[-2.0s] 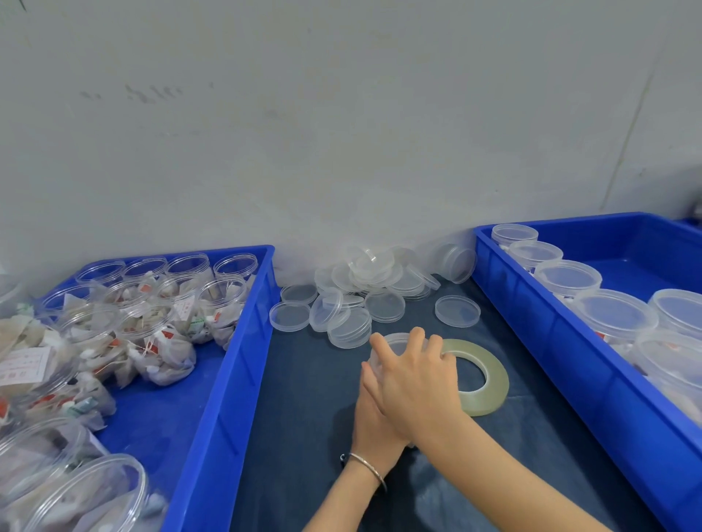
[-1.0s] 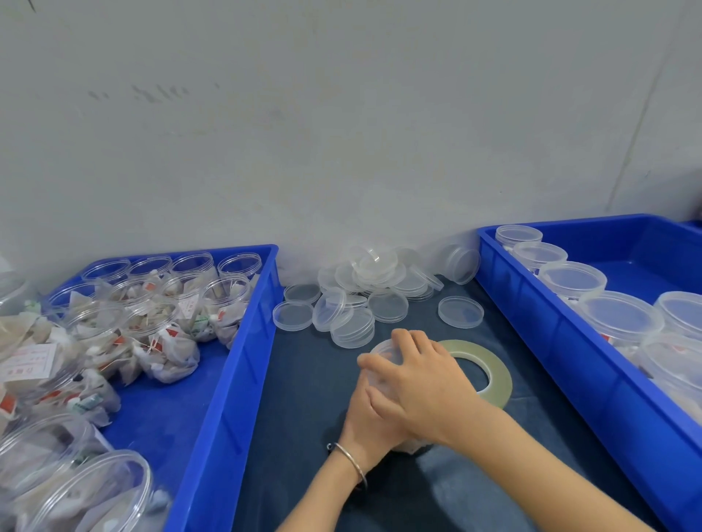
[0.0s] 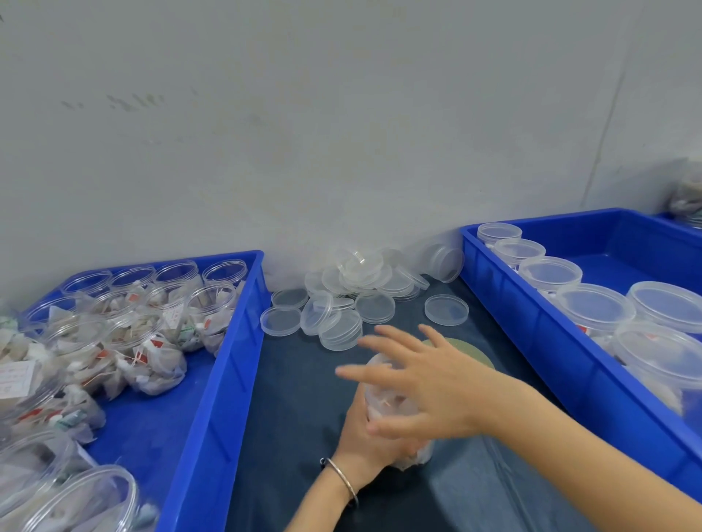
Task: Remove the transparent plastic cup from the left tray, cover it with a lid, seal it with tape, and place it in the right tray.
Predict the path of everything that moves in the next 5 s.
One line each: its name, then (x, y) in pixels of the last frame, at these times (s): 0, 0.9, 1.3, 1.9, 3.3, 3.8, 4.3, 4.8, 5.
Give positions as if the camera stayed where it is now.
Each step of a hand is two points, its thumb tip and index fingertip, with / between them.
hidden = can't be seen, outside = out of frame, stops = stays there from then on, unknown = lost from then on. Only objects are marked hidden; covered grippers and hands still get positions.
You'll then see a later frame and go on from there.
clear plastic cup with packets: (401, 428) (410, 420) (399, 408) (419, 436) stops
round translucent lid: (397, 385) (407, 383) (398, 378) (415, 393) stops
yellowish tape roll: (458, 362) (458, 362) (454, 375) (434, 348) (459, 354) (458, 366) (460, 351) (463, 355) (448, 333)
left hand: (425, 431)/(399, 378) (439, 435)/(401, 380) (439, 434)/(383, 374) (390, 324)/(383, 286) (420, 361)/(415, 340) (417, 355)/(416, 361) (424, 352)/(413, 345) (418, 357)/(423, 357) (407, 303)/(406, 314)
right hand: (363, 419)/(337, 363) (394, 347)/(373, 339) (444, 406)/(451, 386) (435, 367)/(444, 368) (444, 383)/(442, 379) (453, 392)/(450, 391) (446, 369)/(452, 375) (449, 384)/(450, 378) (473, 366)/(446, 304)

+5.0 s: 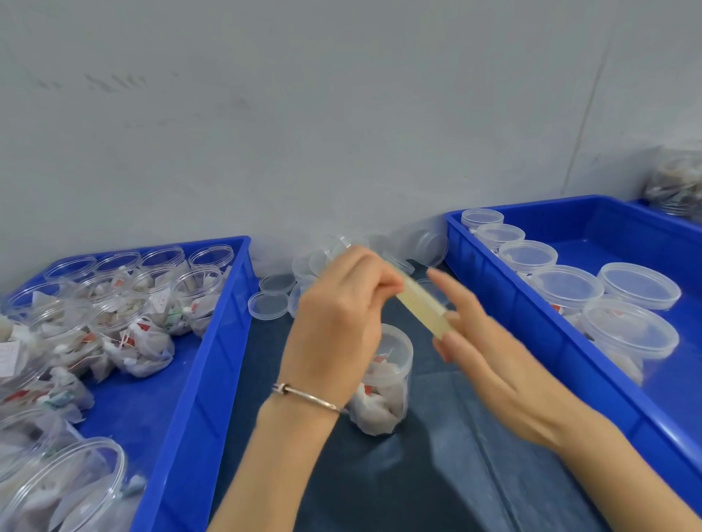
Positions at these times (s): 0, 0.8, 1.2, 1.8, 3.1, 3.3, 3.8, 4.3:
clear plastic cup with packets: (380, 390) (380, 390) (380, 390) (380, 390) (375, 384) (363, 386) (354, 392) (356, 395)
round translucent lid: (383, 351) (383, 351) (383, 351) (383, 351) (373, 347) (358, 348) (347, 356) (349, 359)
yellowish tape roll: (419, 303) (469, 357) (469, 350) (464, 347) (450, 354) (457, 352) (455, 310) (414, 306)
left hand: (383, 278)/(382, 288) (342, 402)/(344, 411) (342, 395)/(345, 405) (343, 382)/(342, 393) (400, 389)/(368, 355) (386, 393)/(354, 356) (371, 406)/(342, 364) (366, 415)/(340, 370)
right hand: (442, 334)/(419, 278) (441, 377)/(420, 344) (439, 368)/(419, 334) (434, 361)/(418, 329) (436, 365)/(451, 366) (463, 354)/(486, 367) (437, 329)/(462, 330) (390, 326)/(421, 322)

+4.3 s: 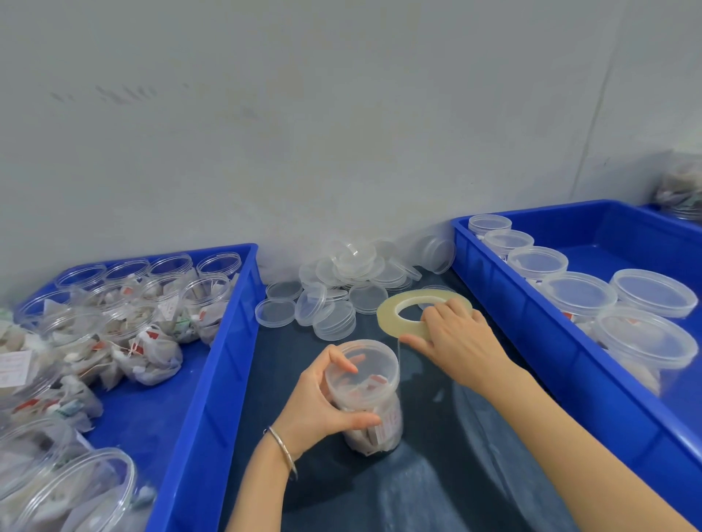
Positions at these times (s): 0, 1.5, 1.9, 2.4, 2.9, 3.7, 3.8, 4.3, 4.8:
clear plastic cup with packets: (369, 408) (367, 411) (367, 417) (360, 415) (362, 410) (359, 408) (350, 397) (352, 397) (358, 386)
round translucent lid: (362, 372) (361, 372) (363, 377) (352, 370) (348, 367) (341, 363) (340, 362) (343, 358) (347, 342)
yellowish tape roll: (423, 314) (451, 323) (419, 329) (409, 332) (407, 321) (412, 324) (411, 322) (418, 327) (439, 331)
left hand: (376, 426)/(349, 379) (390, 408)/(363, 338) (374, 425)/(380, 343) (397, 400)/(385, 360) (389, 353)/(378, 345) (381, 354)/(374, 340) (380, 354)/(374, 340) (383, 354)/(375, 339) (379, 341)/(378, 325)
right hand: (399, 335)/(430, 330) (445, 354)/(463, 349) (401, 344)/(427, 347) (397, 349)/(413, 357) (389, 344)/(405, 343) (387, 349)/(411, 347) (386, 353)/(412, 353) (385, 354)/(413, 351) (402, 368)/(430, 375)

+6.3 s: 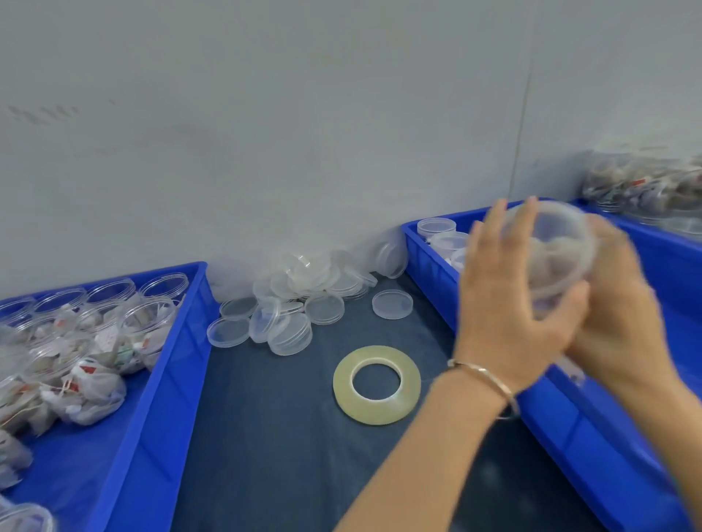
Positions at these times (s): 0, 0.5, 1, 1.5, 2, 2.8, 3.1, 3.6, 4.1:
clear plastic cup with packets: (548, 269) (613, 327) (532, 280) stops
round translucent lid: (545, 248) (617, 291) (533, 261) (527, 264) stops
clear plastic cup with packets: (75, 382) (75, 382) (75, 382) (75, 382) (75, 382) (65, 378) (84, 375) (98, 310) (279, 382)
right hand: (512, 291)/(555, 225) (578, 308)/(593, 310) (561, 269)/(553, 278) (428, 269)/(411, 254) (117, 412)/(110, 391) (113, 430)/(111, 379) (114, 429)/(110, 380) (121, 420)/(168, 335) (261, 439)/(283, 387)

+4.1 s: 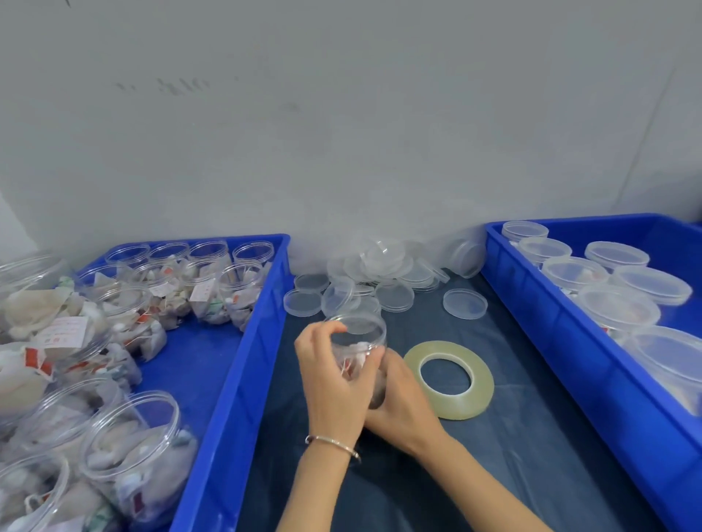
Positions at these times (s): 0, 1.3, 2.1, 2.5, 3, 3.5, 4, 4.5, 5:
yellowish tape roll: (448, 378) (448, 378) (448, 378) (448, 378) (448, 378) (467, 371) (497, 357) (490, 366) (503, 363)
clear plastic cup with packets: (359, 356) (413, 392) (418, 405) (417, 402) (421, 404) (413, 377) (418, 373) stops
round translucent lid: (465, 304) (469, 311) (413, 358) (417, 361) (419, 362) (411, 345) stops
left hand: (380, 350)/(347, 324) (439, 399)/(401, 348) (435, 409)/(421, 357) (435, 379)/(428, 356) (432, 375)/(421, 366) (445, 386)/(400, 338) (429, 339)/(418, 304) (463, 360)/(459, 331) (473, 360)/(479, 375)
right hand: (339, 405)/(359, 362) (485, 288)/(483, 291) (378, 366)/(372, 329) (392, 380)/(389, 353) (393, 370)/(388, 363) (462, 393)/(464, 364) (498, 348)/(500, 378) (474, 385)/(488, 383) (479, 371)/(502, 375)

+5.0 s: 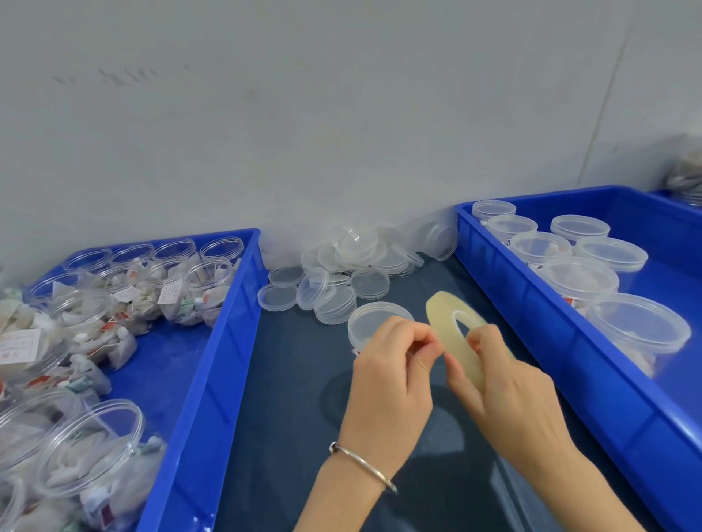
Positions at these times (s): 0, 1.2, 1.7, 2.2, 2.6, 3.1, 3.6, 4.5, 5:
yellowish tape roll: (461, 340) (484, 335) (475, 332) (465, 327) (457, 327) (457, 333) (493, 329) (404, 302) (427, 307)
clear plastic cup with packets: (378, 353) (378, 353) (378, 353) (378, 353) (375, 351) (373, 348) (373, 362) (371, 380) (367, 355)
round translucent lid: (381, 327) (381, 327) (381, 327) (381, 327) (379, 322) (375, 323) (373, 329) (369, 347) (365, 328)
left hand: (434, 339)/(440, 354) (350, 370)/(356, 370) (350, 361)/(353, 364) (349, 351)/(348, 358) (352, 346)/(346, 347) (409, 376)/(374, 326) (400, 378)/(363, 333) (380, 405)/(362, 339) (406, 381)/(349, 322)
right hand: (441, 350)/(467, 352) (445, 343)/(431, 312) (438, 338)/(425, 304) (432, 332)/(421, 304) (421, 330)/(418, 316) (414, 332)/(411, 318) (484, 345)/(503, 350) (387, 315)/(403, 317) (418, 330)/(423, 327)

